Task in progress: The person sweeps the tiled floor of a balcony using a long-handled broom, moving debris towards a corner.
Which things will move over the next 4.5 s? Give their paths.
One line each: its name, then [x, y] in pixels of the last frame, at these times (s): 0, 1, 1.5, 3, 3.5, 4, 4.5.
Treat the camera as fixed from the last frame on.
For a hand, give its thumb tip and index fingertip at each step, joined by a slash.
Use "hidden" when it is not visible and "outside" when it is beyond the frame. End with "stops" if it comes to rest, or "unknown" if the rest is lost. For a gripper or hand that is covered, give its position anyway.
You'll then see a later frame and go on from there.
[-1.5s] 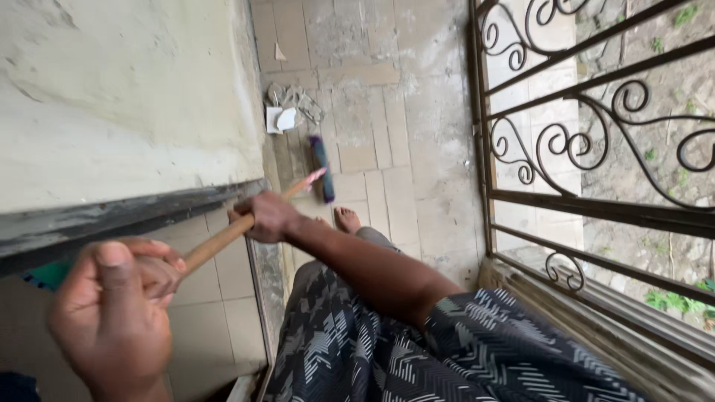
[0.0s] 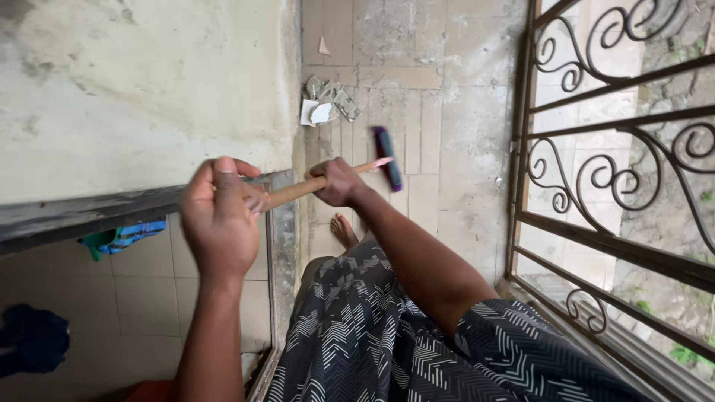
long-handled broom: [355, 170] [386, 83] outside outside outside outside outside
left hand: [229, 164]/[255, 182] [253, 37]/[274, 56] outside outside outside outside outside
right hand: [311, 182]/[316, 183] [337, 119]/[345, 115] [305, 12]/[316, 26] outside outside outside [387, 32]/[388, 31]

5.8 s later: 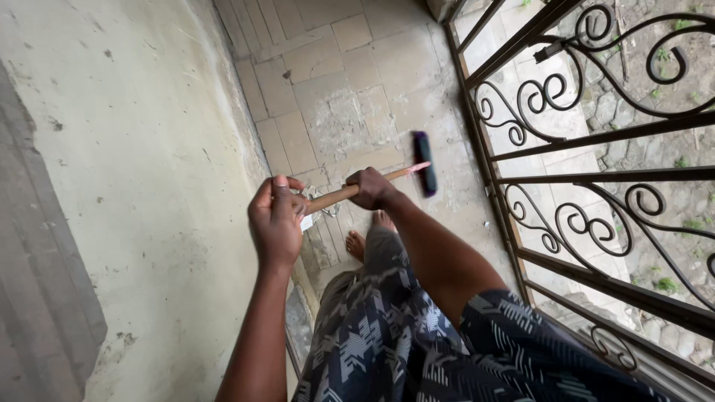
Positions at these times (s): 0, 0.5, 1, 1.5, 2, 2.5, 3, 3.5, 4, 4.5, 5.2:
long-handled broom: [388, 178] [284, 93] [342, 51] [400, 41] [308, 30] [378, 40] outside outside outside outside outside
left hand: [276, 178]/[294, 193] [159, 72]/[199, 105] outside/[213, 17] [252, 13]/[276, 34] outside outside/[269, 8] outside outside outside outside outside
right hand: [345, 193]/[349, 191] [236, 144]/[246, 149] [291, 109]/[293, 107] [334, 90]/[342, 98] [252, 91]/[253, 93] [323, 87]/[337, 97] [228, 25]/[235, 29] outside outside outside outside

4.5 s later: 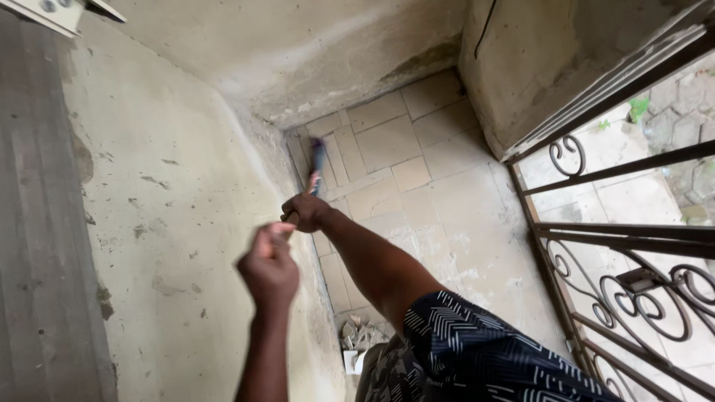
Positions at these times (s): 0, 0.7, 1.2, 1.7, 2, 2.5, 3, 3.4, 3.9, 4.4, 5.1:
long-handled broom: [312, 190] [325, 201] [326, 200] [298, 204] [369, 196] [341, 194] [437, 222] [342, 195] [441, 231] [359, 209] [494, 264]
left hand: [275, 228]/[288, 226] [355, 261]/[364, 263] [331, 268]/[326, 255] [298, 281]/[303, 272] [369, 278]/[367, 269] [367, 257]/[363, 254] [350, 255]/[354, 252] [319, 271]/[322, 269] [312, 261]/[317, 259] [321, 247]/[327, 245] [355, 235]/[362, 239]
right hand: [284, 221]/[292, 221] [322, 207]/[330, 198] [337, 230]/[336, 231] [303, 245]/[309, 243] [412, 227]/[412, 228] [370, 229]/[374, 225] [503, 279]/[496, 260] [372, 228]/[370, 220] [513, 282]/[505, 259] [405, 242]/[402, 232] [562, 333]/[551, 311]

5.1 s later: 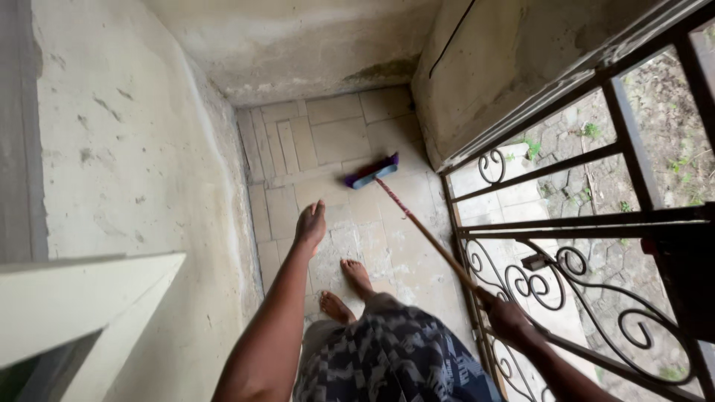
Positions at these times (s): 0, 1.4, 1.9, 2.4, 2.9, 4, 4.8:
long-handled broom: [436, 243] [410, 153] [441, 243] [439, 216] [433, 257] [474, 274] [355, 189]
left hand: [321, 203]/[324, 210] [316, 216]/[310, 217] [337, 207]/[337, 207] [345, 215]/[341, 214] [356, 228]/[356, 228] [356, 214]/[355, 217] [297, 239]/[296, 240]
right hand: [484, 298]/[476, 283] [428, 192]/[426, 193] [472, 307]/[472, 296] [460, 265]/[455, 261] [463, 338]/[465, 323] [524, 337]/[513, 314] [393, 223]/[385, 207]

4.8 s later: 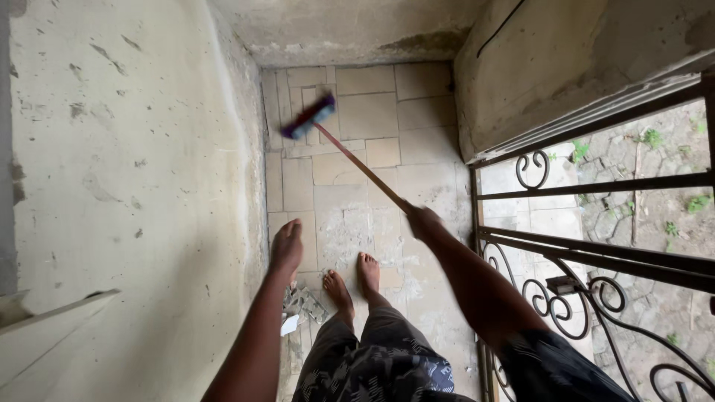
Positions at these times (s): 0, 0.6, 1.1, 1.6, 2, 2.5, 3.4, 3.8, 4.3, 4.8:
long-handled broom: [371, 175] [428, 224] [401, 170] [465, 319] [395, 165] [461, 244] [336, 180] [463, 307] [466, 292] [490, 265]
left hand: [299, 224]/[299, 223] [375, 210]/[373, 218] [369, 214]/[362, 216] [418, 261]/[413, 264] [360, 211]/[356, 207] [389, 223]/[385, 221] [285, 238]/[288, 241] [392, 233]/[391, 234] [400, 238]/[397, 236] [376, 234]/[369, 229]
right hand: [406, 219]/[401, 200] [460, 286]/[451, 265] [420, 221]/[417, 206] [479, 398]/[477, 384] [414, 214]/[413, 201] [482, 302]/[481, 285] [359, 219]/[364, 220] [500, 375]/[499, 378] [493, 365]/[492, 353] [498, 319]/[496, 307]

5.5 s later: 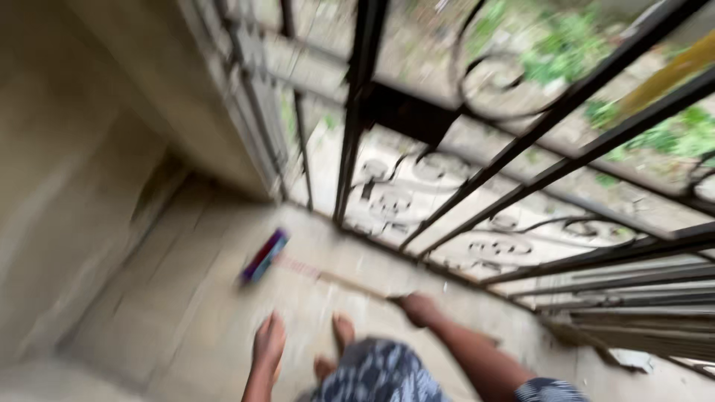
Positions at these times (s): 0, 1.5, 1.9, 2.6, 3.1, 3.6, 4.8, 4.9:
long-handled broom: [352, 286] [299, 154] [294, 173] [258, 205] [295, 190] [290, 219] [505, 381] [515, 336]
left hand: [277, 308]/[286, 319] [293, 127]/[290, 144] [283, 138]/[277, 156] [236, 179]/[221, 192] [224, 200]/[202, 199] [210, 250]/[192, 226] [494, 343]/[465, 344] [530, 295]/[501, 301]
right hand: [406, 305]/[386, 294] [300, 234]/[307, 223] [269, 217]/[283, 196] [257, 211]/[264, 223] [271, 198]/[276, 214] [255, 238]/[267, 250] [457, 337]/[453, 350] [475, 295]/[467, 305]

